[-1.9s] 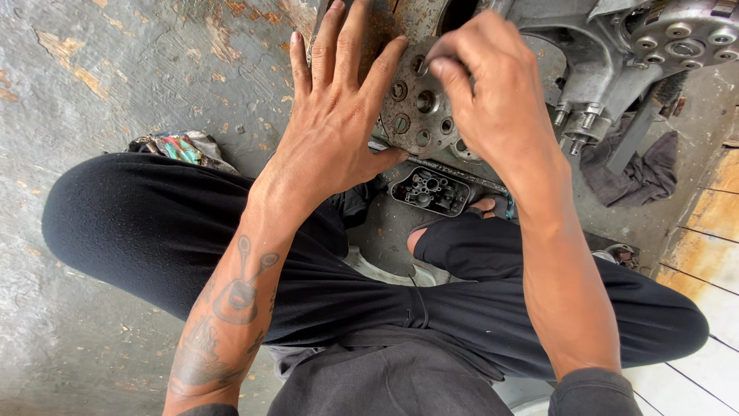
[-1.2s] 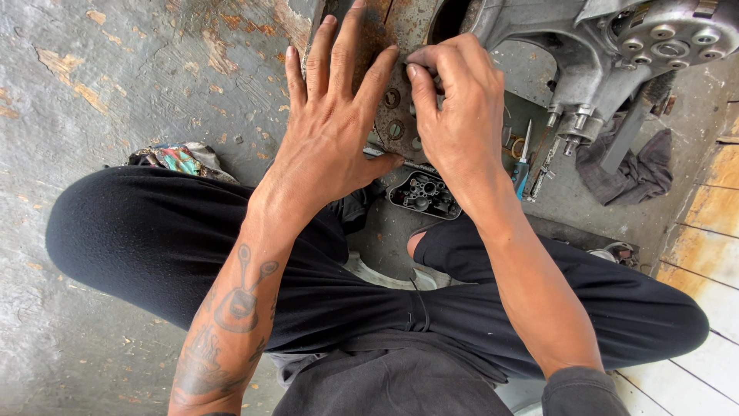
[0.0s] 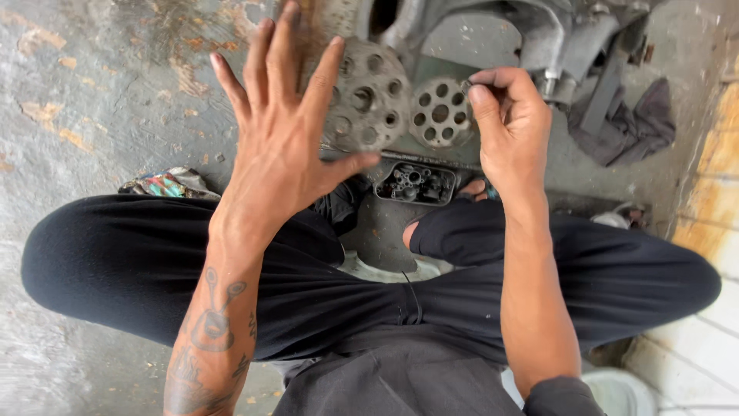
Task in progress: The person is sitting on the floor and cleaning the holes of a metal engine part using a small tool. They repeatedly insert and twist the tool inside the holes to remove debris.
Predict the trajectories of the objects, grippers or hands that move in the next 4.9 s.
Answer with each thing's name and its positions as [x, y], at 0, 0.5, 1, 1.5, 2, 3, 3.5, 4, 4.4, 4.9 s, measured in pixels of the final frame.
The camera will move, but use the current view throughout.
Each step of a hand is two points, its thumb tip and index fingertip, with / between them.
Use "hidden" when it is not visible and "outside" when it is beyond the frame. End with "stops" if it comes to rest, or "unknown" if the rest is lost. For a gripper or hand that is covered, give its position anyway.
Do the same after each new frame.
large round metal plate with holes: [364, 98] [364, 98] [364, 98] [364, 98] [359, 93] [365, 83] [371, 84] [367, 88] stops
blue-handled screwdriver: hidden [513, 130] [505, 140] [417, 145] [408, 124] [392, 122] [397, 113] [433, 128] [423, 104] [401, 126]
left hand: [380, 159]/[337, 38] [441, 127]/[450, 102] [454, 132]/[463, 115] [368, 125]/[347, 30] [366, 134]/[348, 55] [357, 130]/[350, 48] [362, 126]/[349, 41] [362, 162]/[352, 47] [360, 156]/[347, 44] [366, 176]/[331, 52]
right hand: [476, 86]/[476, 81] [499, 144]/[498, 138] [494, 159]/[501, 151] [425, 162]/[412, 115] [412, 139]/[401, 106] [396, 133]/[382, 101] [396, 130]/[383, 97] [417, 141]/[413, 120] [409, 119]/[407, 112] [402, 146]/[398, 100]

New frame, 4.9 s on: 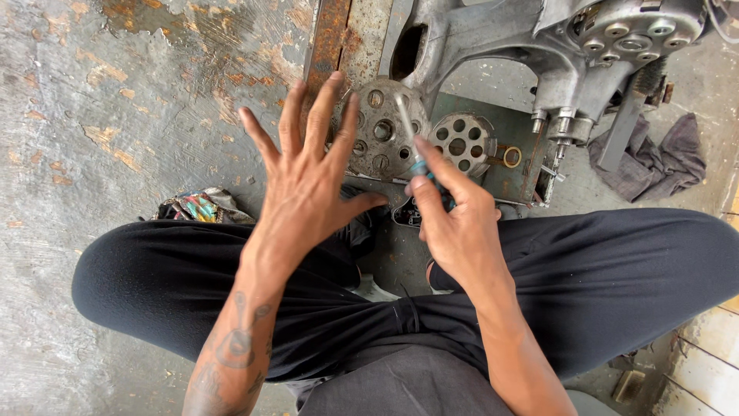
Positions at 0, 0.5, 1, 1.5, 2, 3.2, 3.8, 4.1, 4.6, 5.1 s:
large round metal plate with holes: [382, 129] [373, 122] [373, 120] [373, 120] [379, 119] [376, 127] [375, 137] [376, 130] [377, 125] [372, 116]
blue-handled screwdriver: [418, 163] [391, 164] [387, 157] [389, 156] [386, 152] [409, 138] [422, 166] [444, 140] [443, 112] [385, 168]
left hand: [385, 205]/[356, 97] [361, 182]/[352, 98] [358, 184]/[352, 99] [361, 183]/[349, 99] [360, 181]/[349, 98] [361, 181]/[350, 105] [359, 183]/[347, 105] [362, 176]/[353, 94] [388, 177]/[350, 101] [359, 185]/[339, 90]
right hand: [419, 180]/[416, 138] [393, 181]/[382, 144] [387, 169]/[380, 134] [389, 165]/[381, 133] [385, 163]/[374, 128] [403, 157]/[390, 124] [400, 173]/[414, 151] [421, 153]/[421, 149] [421, 127]/[422, 115] [381, 180]/[376, 137]

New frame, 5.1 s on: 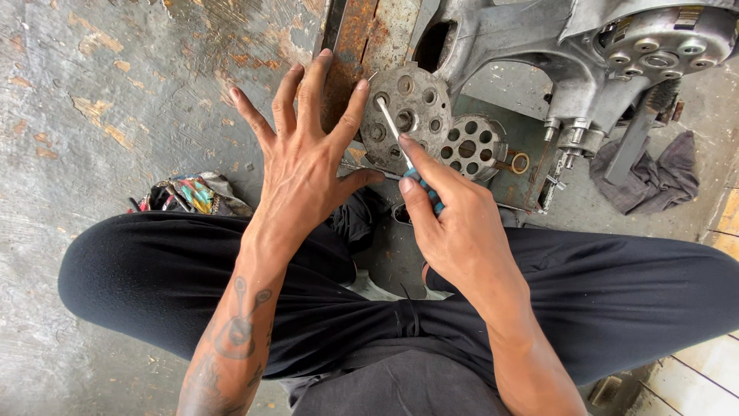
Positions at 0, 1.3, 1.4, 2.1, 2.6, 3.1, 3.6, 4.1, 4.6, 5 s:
blue-handled screwdriver: [411, 171] [430, 146] [419, 152] [395, 163] [440, 149] [462, 152] [463, 132] [404, 190] [394, 183] [393, 184]
left hand: [376, 184]/[367, 85] [376, 174]/[367, 92] [376, 170]/[367, 91] [372, 169]/[364, 95] [376, 170]/[365, 93] [375, 168]/[364, 47] [393, 184]/[358, 95] [373, 160]/[362, 90] [369, 160]/[359, 91] [364, 160]/[358, 91]
right hand: [406, 183]/[403, 138] [430, 160]/[408, 133] [405, 165]/[402, 127] [385, 174]/[385, 129] [441, 166]/[409, 128] [444, 159]/[445, 160] [447, 144]/[446, 109] [400, 204]/[392, 152] [390, 196]/[380, 149] [386, 195]/[376, 147]

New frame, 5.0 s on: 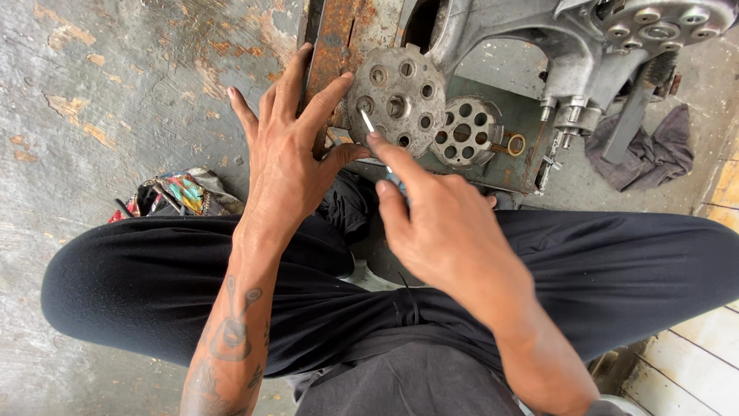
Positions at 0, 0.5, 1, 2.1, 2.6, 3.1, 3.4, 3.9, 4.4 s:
blue-handled screwdriver: [390, 173] [401, 162] [405, 162] [465, 138] [461, 100] [460, 94] [458, 104] [454, 111] [434, 167]
left hand: [357, 149]/[348, 75] [371, 149]/[347, 75] [362, 150]/[349, 75] [366, 151]/[346, 64] [379, 141]/[343, 78] [364, 154]/[344, 109] [370, 149]/[359, 55] [365, 147]/[359, 72] [375, 143]/[363, 73]
right hand: [383, 186]/[370, 135] [393, 173]/[377, 133] [395, 184]/[377, 127] [447, 146]/[446, 120] [432, 117]/[444, 101] [434, 114]/[447, 80] [433, 119]/[458, 91] [431, 127]/[449, 96] [422, 181]/[438, 119]

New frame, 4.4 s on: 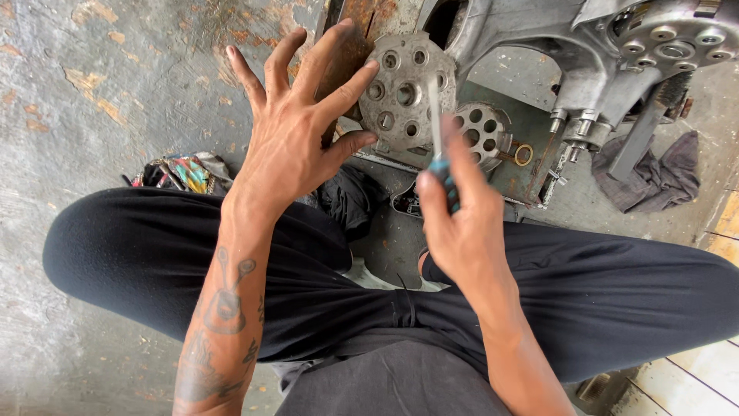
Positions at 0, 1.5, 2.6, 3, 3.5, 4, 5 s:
blue-handled screwdriver: [439, 164] [397, 186] [462, 168] [465, 133] [479, 99] [477, 102] [471, 88]
left hand: [383, 136]/[376, 66] [371, 136]/[370, 68] [374, 137]/[371, 63] [375, 147]/[383, 44] [393, 154]/[393, 54] [393, 152]/[389, 62] [391, 154]/[388, 54]
right hand: [426, 178]/[447, 117] [389, 194]/[390, 140] [433, 180]/[448, 136] [438, 134]/[446, 130] [453, 102]/[457, 94] [449, 101]/[458, 87] [445, 94]/[471, 67]

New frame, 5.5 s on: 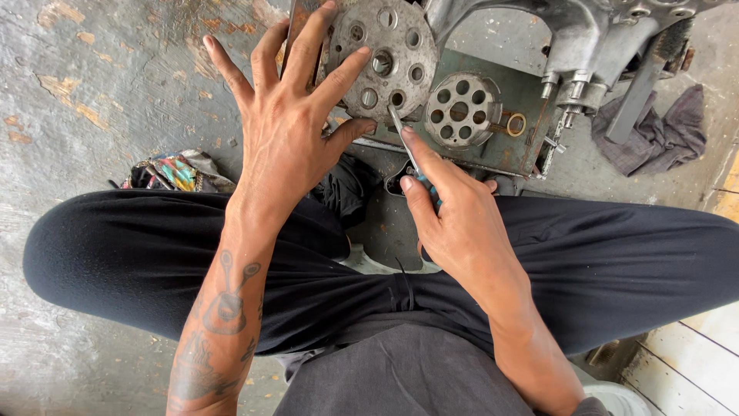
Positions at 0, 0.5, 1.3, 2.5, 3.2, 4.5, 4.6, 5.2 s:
blue-handled screwdriver: [420, 176] [422, 153] [402, 112] [397, 114] [395, 111] [404, 105] [402, 110] [399, 107]
right hand: [407, 182]/[405, 134] [421, 172]/[406, 124] [445, 165]/[412, 119] [406, 171]/[400, 121] [404, 172]/[398, 120] [457, 130]/[412, 97] [457, 139]/[411, 102] [429, 150]/[412, 100]

